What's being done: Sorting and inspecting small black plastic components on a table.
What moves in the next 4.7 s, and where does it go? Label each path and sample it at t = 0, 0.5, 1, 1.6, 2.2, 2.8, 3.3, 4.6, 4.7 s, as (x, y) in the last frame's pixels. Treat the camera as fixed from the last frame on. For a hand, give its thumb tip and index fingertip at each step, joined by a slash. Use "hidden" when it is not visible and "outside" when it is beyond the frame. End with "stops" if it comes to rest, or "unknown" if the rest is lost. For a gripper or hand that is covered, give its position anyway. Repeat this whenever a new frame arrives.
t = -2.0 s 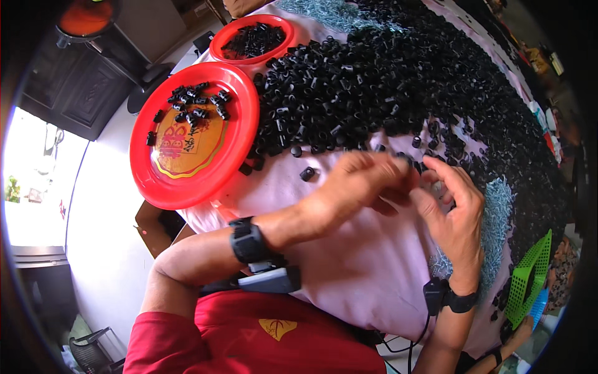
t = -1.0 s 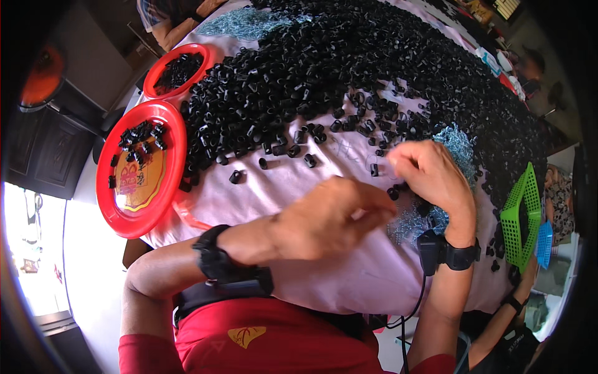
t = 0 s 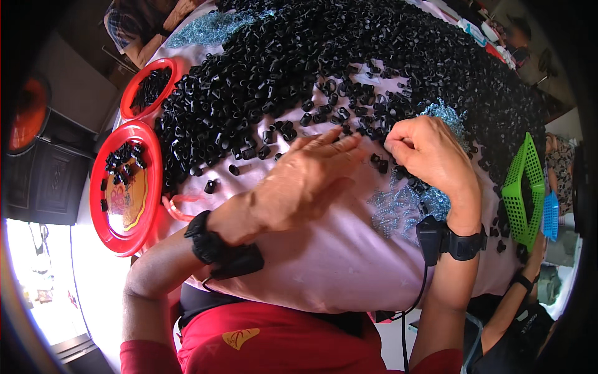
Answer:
black plastic cap: hidden (321, 145) (321, 145) (321, 145) hidden hidden hidden (319, 157) (318, 157)
small metal spring: hidden hidden hidden (349, 173) (361, 155) (371, 140) (355, 142) (317, 153) (317, 153)
left hand: (342, 182)/(362, 150) (306, 191)/(319, 173) (311, 176)/(320, 165) (336, 184)/(339, 169) (331, 156)/(327, 167) (325, 162)/(335, 148) (325, 155)/(332, 141) (311, 160)/(327, 147) (311, 160)/(327, 148)
right hand: (395, 144)/(398, 144) (385, 191)/(389, 182) (381, 185)/(379, 180) (360, 177)/(365, 176) (355, 170)/(356, 155) (380, 143)/(380, 143) (366, 142)/(367, 140) (336, 152)/(316, 139) (335, 152)/(315, 138)

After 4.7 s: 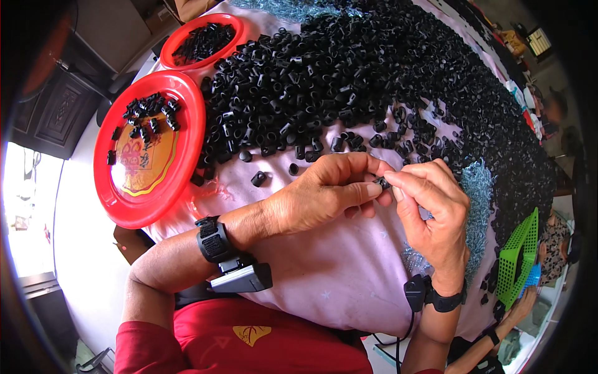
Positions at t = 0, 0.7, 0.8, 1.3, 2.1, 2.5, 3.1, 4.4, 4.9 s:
black plastic cap: (381, 183) (365, 146) (365, 148) (373, 166) (383, 182) (381, 181) (383, 188) hidden hidden
black plastic cap: hidden (412, 191) (412, 191) (408, 187) (398, 179) (392, 180) (392, 187) hidden hidden
left hand: (380, 187)/(391, 178) (360, 151)/(372, 146) (361, 152)/(372, 148) (370, 168)/(380, 165) (378, 185)/(386, 183) (379, 186)/(382, 179) (380, 195)/(379, 186) (391, 176)/(388, 190) (397, 178)/(397, 189)
right hand: (401, 186)/(393, 170) (420, 173)/(417, 160) (424, 174)/(422, 163) (400, 179)/(400, 166) (405, 182)/(400, 166) (398, 184)/(396, 167) (396, 189)/(395, 178) (387, 199)/(388, 165) (385, 200)/(388, 161)

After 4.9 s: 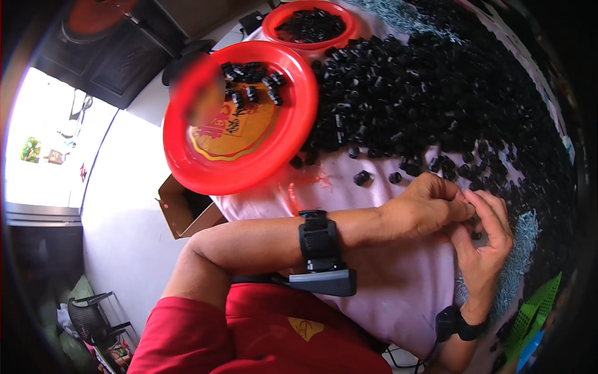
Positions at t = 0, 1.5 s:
left hand: (472, 208)/(467, 217) (273, 73)/(303, 74)
right hand: (455, 224)/(468, 190) (476, 213)/(475, 209)

